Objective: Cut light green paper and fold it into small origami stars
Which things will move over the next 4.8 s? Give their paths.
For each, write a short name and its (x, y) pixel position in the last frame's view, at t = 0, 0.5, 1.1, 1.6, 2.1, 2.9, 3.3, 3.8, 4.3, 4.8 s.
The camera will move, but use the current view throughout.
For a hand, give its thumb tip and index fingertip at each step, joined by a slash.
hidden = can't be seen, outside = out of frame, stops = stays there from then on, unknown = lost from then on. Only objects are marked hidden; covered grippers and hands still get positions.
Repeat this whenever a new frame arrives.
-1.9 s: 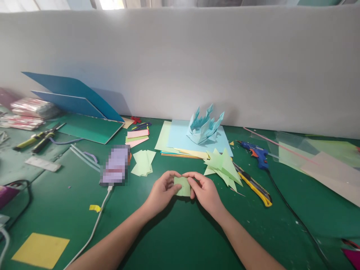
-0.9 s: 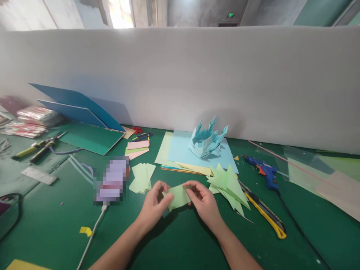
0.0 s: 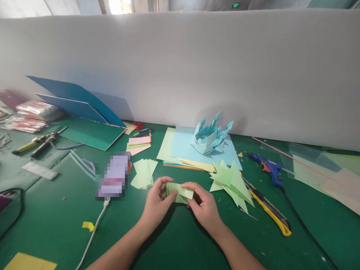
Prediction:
light green folded paper: (180, 193) (181, 195) (179, 199) (190, 218) (190, 237) (190, 238) (190, 234) (192, 232) (189, 233) (189, 239)
left hand: (177, 191)/(173, 182) (179, 191)/(179, 186) (179, 193)/(179, 187) (188, 209)/(191, 204) (188, 229)/(192, 221) (187, 236)/(190, 219) (190, 235)/(192, 221) (193, 231)/(193, 216) (190, 228)/(192, 218) (188, 234)/(189, 220)
right hand: (187, 195)/(179, 189) (187, 191)/(182, 191) (186, 193)/(184, 196) (195, 209)/(193, 212) (196, 234)/(195, 233) (195, 227)/(192, 229) (197, 224)/(195, 227) (202, 228)/(199, 230) (198, 228)/(194, 228) (196, 230)/(192, 232)

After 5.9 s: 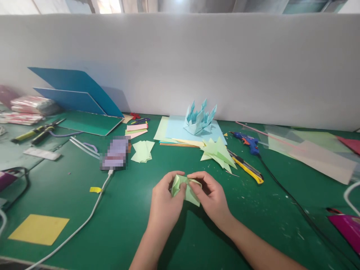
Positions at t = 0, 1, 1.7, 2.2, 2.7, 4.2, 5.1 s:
right hand: (192, 181)/(189, 179) (192, 182)/(194, 183) (192, 183)/(194, 184) (192, 184)/(193, 184) (190, 184)/(192, 185) (191, 185)/(194, 181) (193, 185)/(200, 174)

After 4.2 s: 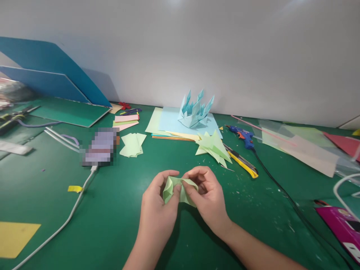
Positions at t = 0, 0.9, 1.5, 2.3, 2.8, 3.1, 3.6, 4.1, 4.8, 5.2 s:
light green folded paper: (181, 189) (180, 189) (171, 180) stops
left hand: (179, 184)/(177, 176) (177, 184)/(173, 174) (173, 173)/(166, 172) (176, 173)/(174, 172) (177, 176)/(174, 172) (177, 175)/(175, 173) (176, 178)/(175, 176) (175, 179)/(175, 174) (174, 177)/(171, 173) (175, 176)/(172, 171)
right hand: (185, 182)/(188, 178) (186, 182)/(194, 170) (180, 191)/(195, 175) (187, 180)/(183, 180) (189, 184)/(177, 185) (189, 184)/(177, 189) (188, 186)/(177, 190) (188, 185)/(179, 186) (190, 190)/(187, 178) (187, 178)/(186, 189)

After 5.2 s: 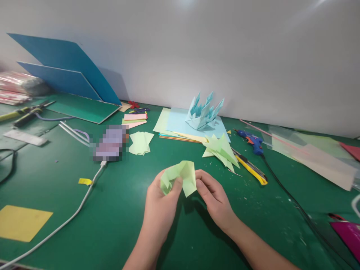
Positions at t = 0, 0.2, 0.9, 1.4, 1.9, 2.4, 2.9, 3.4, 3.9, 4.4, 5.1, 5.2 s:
light green folded paper: (179, 177) (180, 177) (182, 180) (180, 192) (184, 191) (184, 194) (190, 188) (194, 182) (193, 182) (194, 183) (192, 181) (191, 182)
left hand: (184, 175)/(179, 170) (186, 177)/(182, 172) (193, 181)/(181, 171) (185, 173)/(179, 179) (187, 181)/(178, 170) (184, 176)/(181, 177) (182, 176)/(177, 175) (187, 180)/(185, 178) (188, 182)/(187, 179) (190, 187)/(190, 183) (190, 182)/(184, 178) (189, 180)/(186, 178)
right hand: (196, 178)/(194, 189) (194, 178)/(195, 190) (194, 178)/(200, 189) (189, 185)/(195, 195) (193, 177)/(194, 184) (187, 192)/(188, 170) (202, 179)/(192, 163) (191, 183)/(195, 164) (191, 182)/(194, 165) (191, 184)/(195, 168) (185, 191)/(190, 167) (184, 194)/(189, 168)

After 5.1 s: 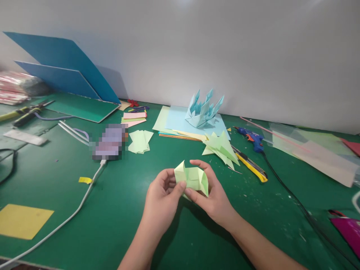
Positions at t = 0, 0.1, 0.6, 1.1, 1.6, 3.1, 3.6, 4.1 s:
light green folded paper: (191, 178) (190, 179) (189, 190) (182, 201) (188, 181) (184, 184) (188, 186) (188, 186)
left hand: (189, 180)/(184, 176) (189, 177)/(185, 176) (184, 169)/(181, 184) (175, 165)/(172, 172) (187, 175)/(173, 169) (178, 180)/(181, 173) (182, 181)/(188, 175) (186, 182)/(189, 175)
right hand: (185, 189)/(190, 165) (183, 191)/(188, 166) (181, 202)/(182, 173) (176, 210)/(175, 179) (183, 193)/(185, 169) (191, 179)/(188, 180) (192, 176)/(193, 179) (193, 175)/(194, 179)

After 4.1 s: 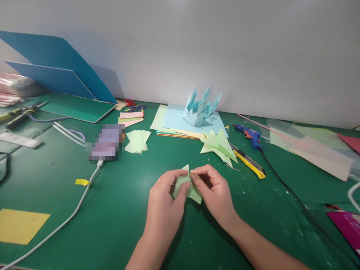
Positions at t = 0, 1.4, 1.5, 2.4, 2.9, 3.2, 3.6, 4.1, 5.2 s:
light green folded paper: (186, 185) (180, 179) (178, 177) (175, 176) (177, 178) (177, 179) (176, 179) (176, 179) (179, 181)
left hand: (184, 181)/(187, 175) (179, 176)/(180, 176) (179, 175)/(178, 179) (179, 170)/(179, 168) (181, 170)/(179, 170) (183, 171)/(181, 170) (182, 169)/(180, 170) (182, 170)/(179, 171) (184, 173)/(179, 169)
right hand: (190, 174)/(192, 178) (193, 184)/(198, 169) (185, 193)/(187, 181) (190, 183)/(180, 189) (189, 186)/(180, 192) (187, 189)/(179, 193) (187, 186)/(181, 191) (187, 187)/(180, 192) (189, 184)/(187, 195)

